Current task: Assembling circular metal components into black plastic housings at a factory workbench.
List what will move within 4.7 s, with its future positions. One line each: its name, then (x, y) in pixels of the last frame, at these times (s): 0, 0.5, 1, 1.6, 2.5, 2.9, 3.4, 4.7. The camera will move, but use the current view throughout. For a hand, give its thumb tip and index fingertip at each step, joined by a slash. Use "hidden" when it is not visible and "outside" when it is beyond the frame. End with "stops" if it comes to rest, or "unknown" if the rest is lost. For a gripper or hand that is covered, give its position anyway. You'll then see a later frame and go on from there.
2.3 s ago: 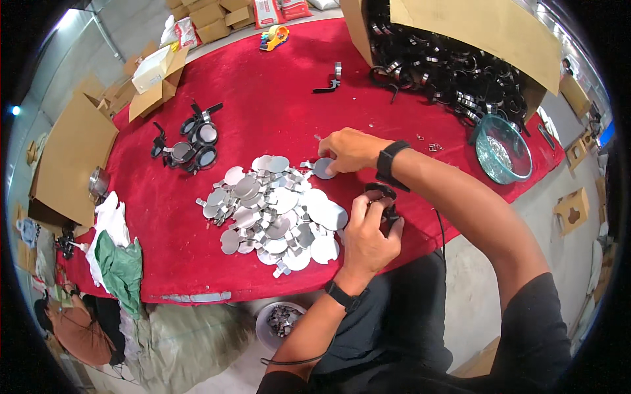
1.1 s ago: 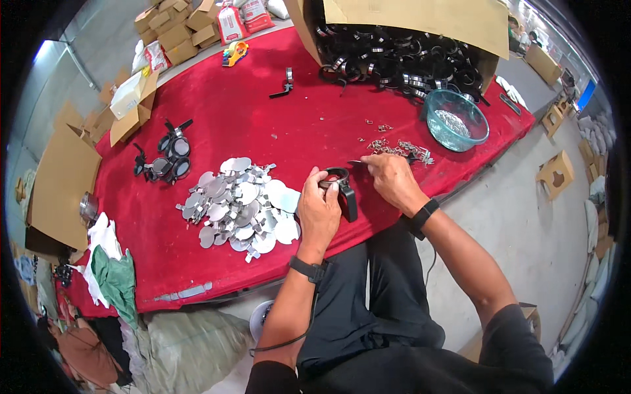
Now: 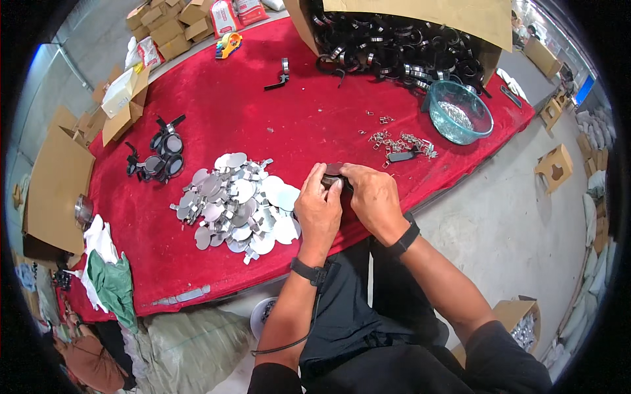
black plastic housing with metal ring and handle: (336, 182) (336, 182) (323, 181) (327, 185) (334, 183) (336, 180) (340, 176) (344, 182)
left hand: (335, 182)/(321, 165) (337, 181)/(326, 164) (323, 184)/(319, 170) (314, 186)/(310, 173) (346, 205)/(328, 166) (346, 203)/(331, 164) (350, 198)/(336, 159) (338, 172)/(340, 160)
right hand: (353, 180)/(346, 168) (351, 179)/(345, 168) (337, 188)/(339, 185) (321, 164)/(329, 175) (393, 171)/(394, 167) (390, 168)/(386, 164) (371, 171)/(372, 164) (353, 175)/(346, 169)

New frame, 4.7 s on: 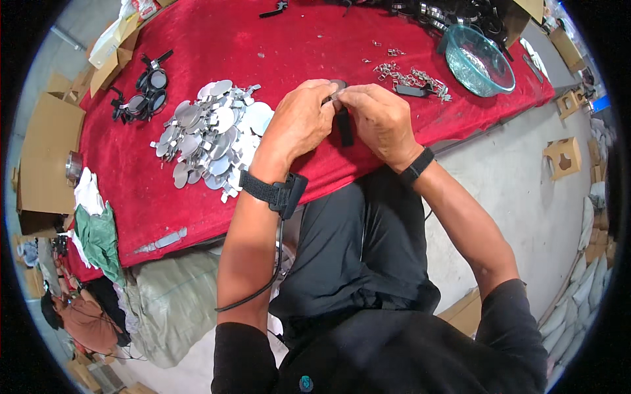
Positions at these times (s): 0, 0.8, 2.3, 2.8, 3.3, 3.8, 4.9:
small metal pin: hidden hidden (393, 111) (333, 104) (332, 105) (332, 103) hidden
left hand: (334, 100)/(338, 88) (332, 102)/(334, 86) (325, 103)/(332, 88) (319, 108)/(327, 90) (319, 108)/(328, 89) (321, 108)/(332, 88) (326, 115)/(326, 97)
right hand: (352, 104)/(343, 96) (354, 115)/(346, 99) (400, 110)/(405, 107) (348, 101)/(339, 98) (345, 104)/(335, 100) (344, 101)/(338, 95) (352, 107)/(350, 103)

